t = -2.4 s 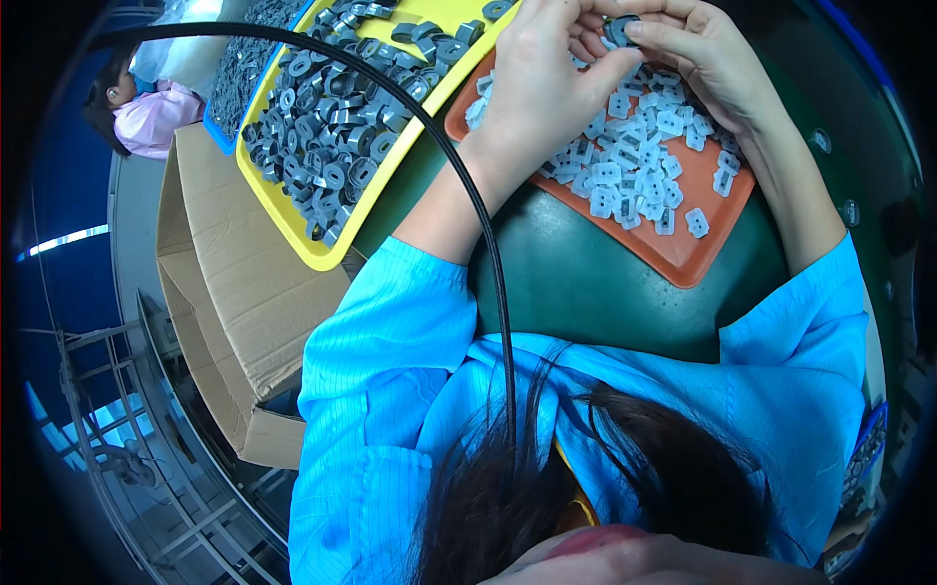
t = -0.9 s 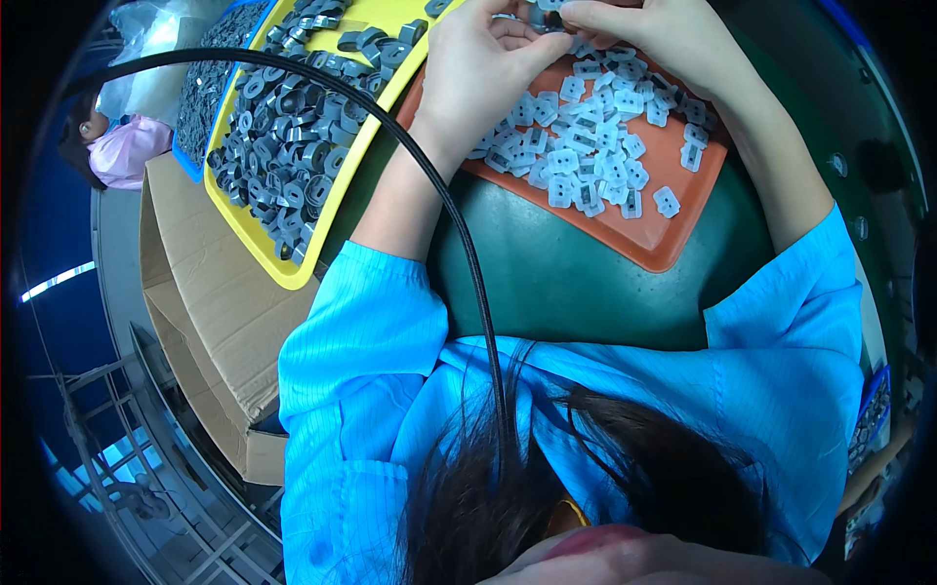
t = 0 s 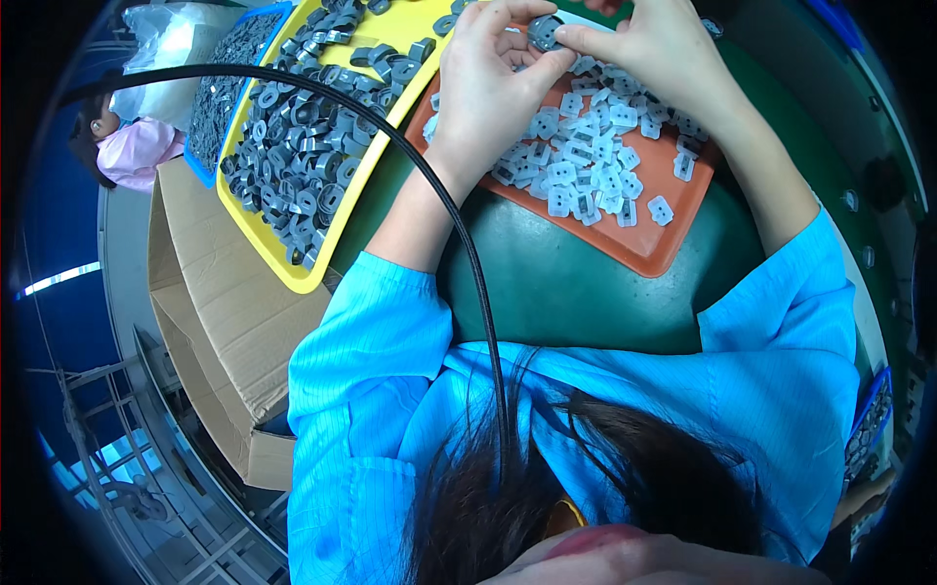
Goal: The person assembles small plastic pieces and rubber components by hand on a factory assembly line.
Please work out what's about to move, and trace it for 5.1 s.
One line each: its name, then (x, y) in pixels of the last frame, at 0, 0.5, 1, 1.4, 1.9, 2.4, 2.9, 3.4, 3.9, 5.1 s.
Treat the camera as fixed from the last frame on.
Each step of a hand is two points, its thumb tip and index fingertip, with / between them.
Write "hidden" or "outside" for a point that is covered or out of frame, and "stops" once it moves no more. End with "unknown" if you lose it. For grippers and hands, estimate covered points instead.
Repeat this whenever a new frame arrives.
gray round housing: (545, 32) (572, 57) outside (717, 43) (840, 159) stops
gray round housing: hidden hidden hidden hidden hidden hidden (522, 20) (546, 30) (564, 39) hidden
gray round housing: hidden hidden hidden hidden (464, 21) (490, 33) (498, 46) (519, 59) (522, 61) (531, 26)
left hand: (569, 56)/(552, 12) (566, 88)/(584, 41) outside (410, 26)/(400, 3) (489, 21)/(491, 11) (516, 32)/(508, 17) (533, 42)/(518, 24) (558, 57)/(539, 34) (564, 71)/(559, 45) (505, 15)/outside
right hand: (564, 35)/(566, 15) (575, 64)/(566, 57) (633, 3)/outside outside (550, 60)/(549, 54) (554, 38)/(563, 34) (559, 17)/(550, 9) (564, 35)/(569, 25) (559, 42)/(558, 41) (616, 4)/outside

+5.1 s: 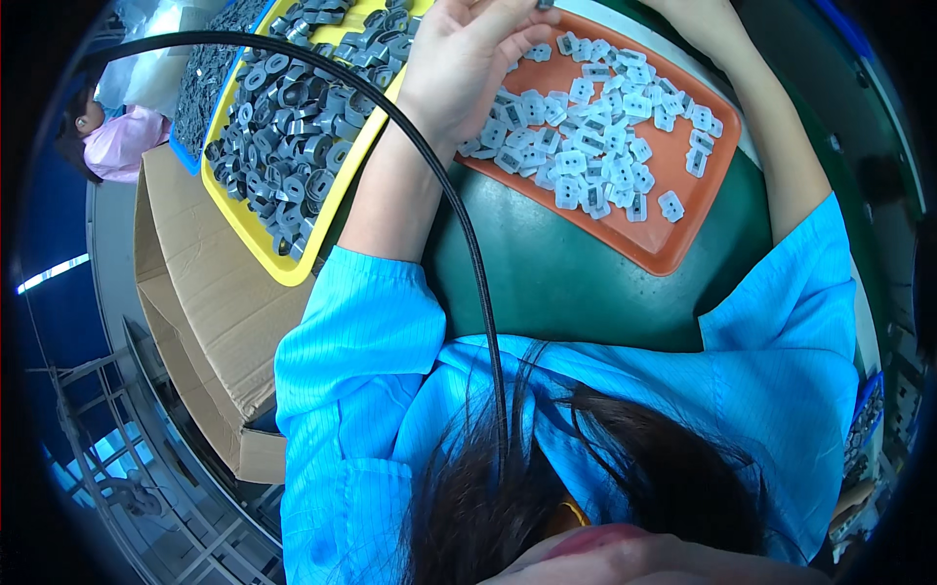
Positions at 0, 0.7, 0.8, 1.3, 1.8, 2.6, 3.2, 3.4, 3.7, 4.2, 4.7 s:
gray round housing: (543, 4) (525, 7) (531, 9) (541, 15) (569, 33) (595, 2) (665, 2) (694, 5) stops
gray round housing: hidden hidden hidden hidden hidden hidden hidden hidden hidden (537, 8) (556, 11)
gray round housing: hidden hidden hidden hidden hidden hidden hidden hidden (472, 5) (519, 25) (541, 36)
translucent white rubber insert: hidden (570, 42) (568, 42) (547, 11) (575, 28) hidden hidden hidden hidden hidden hidden
left hand: outside (541, 40)/outside (545, 39)/outside (563, 31)/outside (575, 51)/(573, 5) (544, 21)/outside outside outside outside (516, 31)/outside (538, 35)/(541, 0)
right hand: outside (568, 44)/(568, 35) (562, 24)/(560, 18) (544, 2)/(544, 2) (569, 20)/(568, 23) outside (575, 45)/(572, 35) (554, 91)/(550, 72) (549, 80)/(568, 75) (544, 1)/(547, 5) (561, 7)/(564, 10)

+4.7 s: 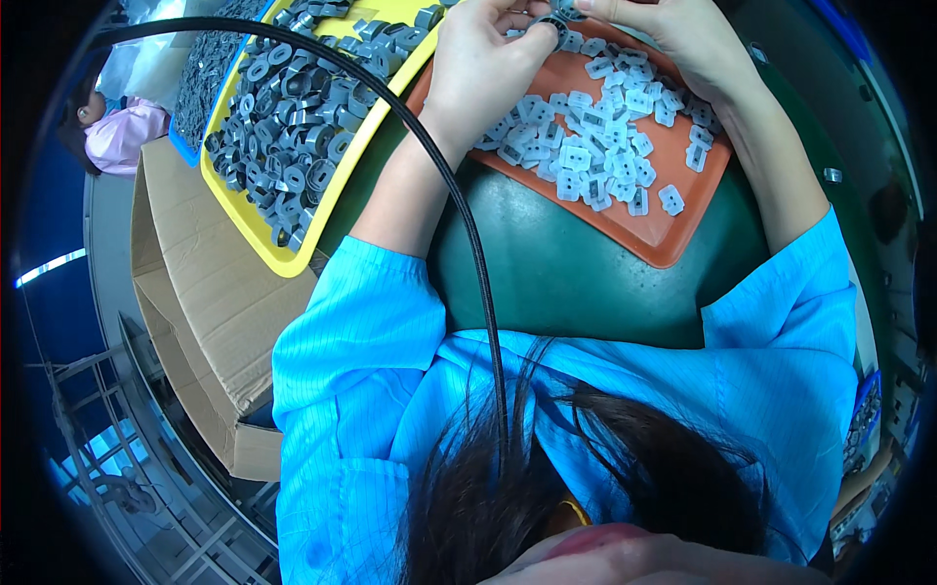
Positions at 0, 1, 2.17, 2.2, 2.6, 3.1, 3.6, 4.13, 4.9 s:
gray round housing: (567, 7) hidden hidden hidden hidden hidden hidden (828, 172) (828, 172)
gray round housing: (550, 31) outside (550, 11) (551, 15) (567, 23) (573, 36) outside (761, 54) (761, 54)
left hand: (548, 29)/outside outside (568, 38)/outside (566, 37)/(546, 0) (584, 40)/outside (591, 68)/(603, 21) outside outside outside
right hand: (572, 3)/(574, 6) outside (558, 12)/(564, 16) (558, 16)/(565, 21) (572, 20)/(562, 16) (584, 38)/(570, 32) outside (565, 40)/(577, 33) outside/(574, 0)

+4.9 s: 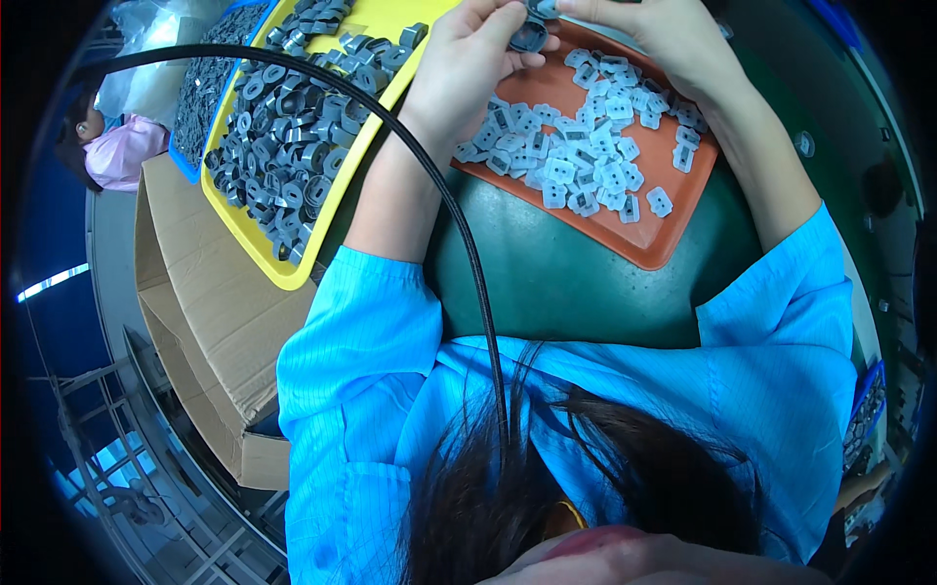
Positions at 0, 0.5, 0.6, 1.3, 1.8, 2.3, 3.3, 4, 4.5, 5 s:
gray round housing: (543, 7) (563, 19) (575, 22) hidden hidden hidden hidden hidden (863, 190) (863, 190)
gray round housing: (527, 35) (543, 45) (554, 55) (521, 16) (527, 20) (556, 31) (585, 33) outside (824, 106) (824, 106)
gray round housing: hidden hidden hidden hidden hidden hidden hidden hidden (439, 7) (516, 38)
translucent white rubber insert: hidden hidden hidden hidden hidden hidden hidden hidden (569, 70) (560, 16)
left hand: (508, 9)/(531, 3) (538, 17)/(547, 11) (547, 21)/(549, 17) (528, 11)/(527, 4) (533, 32)/(526, 5) (572, 56)/(552, 11) (579, 42)/outside (406, 7)/outside outside (505, 0)/outside
right hand: (554, 6)/(559, 9) (563, 5)/(561, 0) (567, 14)/(563, 13) outside (598, 56)/(630, 50) (567, 22)/(574, 15) (602, 42)/(605, 38) outside (576, 66)/(572, 53) (571, 18)/(568, 21)

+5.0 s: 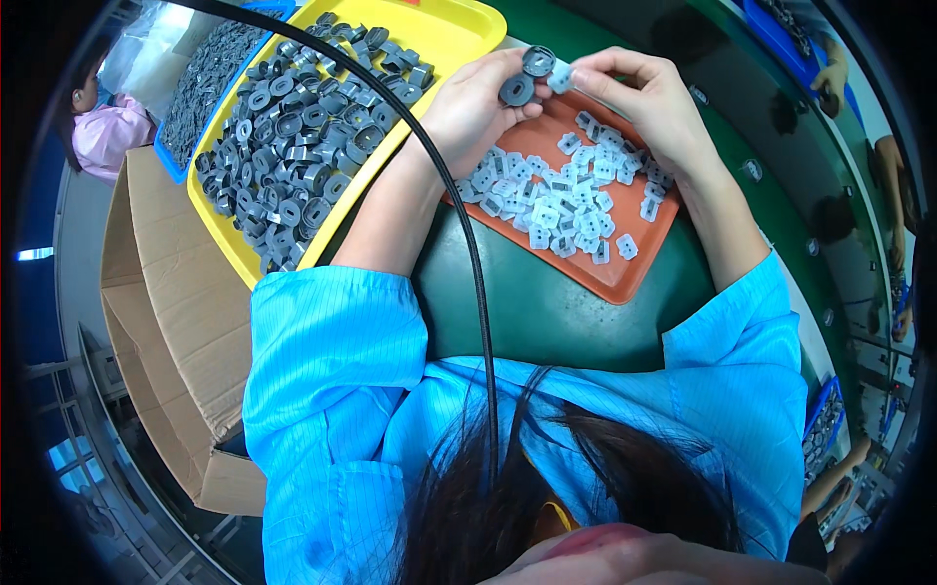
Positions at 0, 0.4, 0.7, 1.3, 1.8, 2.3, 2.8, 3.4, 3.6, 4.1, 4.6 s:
gray round housing: (539, 61) (561, 79) (571, 91) (526, 105) (556, 68) (635, 56) (783, 214) stops
gray round housing: (515, 91) (535, 96) (550, 101) (565, 98) (571, 76) (547, 74) (537, 67) (558, 86) (561, 88) (589, 110) (580, 85)
translucent white rubber insert: hidden hidden hidden hidden hidden hidden (569, 141) (566, 73) (556, 85) (565, 109) hidden
left hand: (513, 55)/(541, 55) (553, 87)/(559, 63) (556, 101)/(562, 71) (542, 97)/(541, 66) (536, 73)/(543, 48) (520, 52)/(541, 42) (515, 60)/(528, 39) (565, 105)/(543, 64) (569, 102)/(552, 62) (569, 129)/(578, 85) (583, 117)/(586, 67)
right hand: (570, 80)/(565, 81) (575, 82)/(581, 83) (583, 85)/(578, 70) (562, 108)/(557, 98) (568, 74)/(566, 63) (635, 60)/(640, 54) (569, 143)/(577, 127) (577, 80)/(568, 81) (571, 87)/(571, 85) (565, 102)/(566, 109) (581, 92)/(569, 71)

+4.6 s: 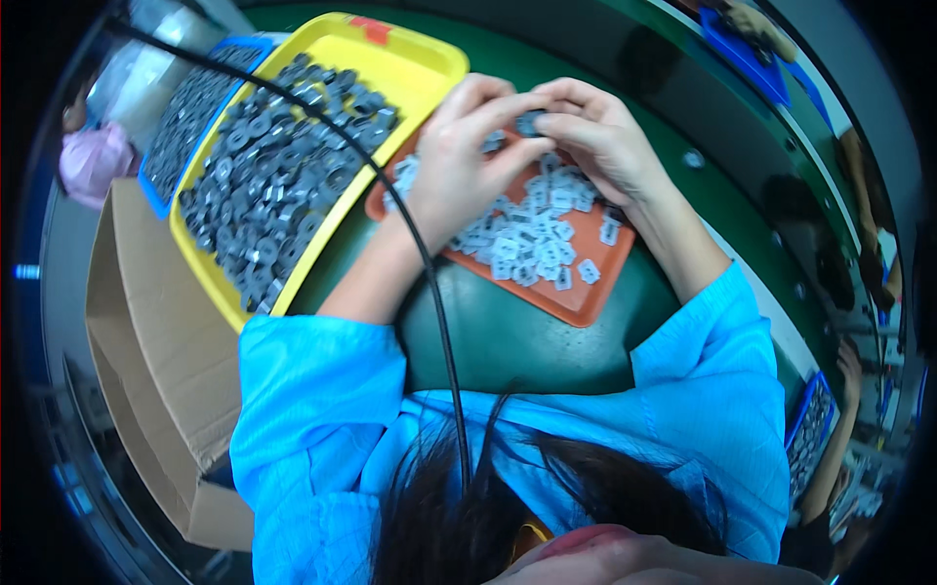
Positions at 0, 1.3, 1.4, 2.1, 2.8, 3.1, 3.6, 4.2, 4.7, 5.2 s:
gray round housing: (530, 123) (709, 169) (709, 169) (709, 169) (709, 169) (709, 169) (709, 169) (709, 169) (709, 169) hidden
gray round housing: hidden (456, 107) (450, 113) (516, 124) (556, 172) (581, 218) (691, 252) (773, 256) (773, 256) hidden
left hand: (539, 152)/(539, 104) (456, 104)/(459, 89) (450, 108)/(455, 91) (527, 144)/(514, 106) (563, 188)/(564, 150) (568, 235)/(583, 197) (679, 257)/(699, 225) (661, 305)/(689, 290) (659, 319)/(681, 309) (693, 262)/(706, 227)
right hand: (536, 129)/(525, 108) (529, 149)/(522, 136) (518, 143)/(510, 129) (535, 115)/(529, 114) (549, 153)/(546, 149) (573, 219)/(572, 207) (687, 235)/(678, 219) (839, 278)/(841, 274) (840, 315)/(841, 316) (766, 246)/(786, 210)

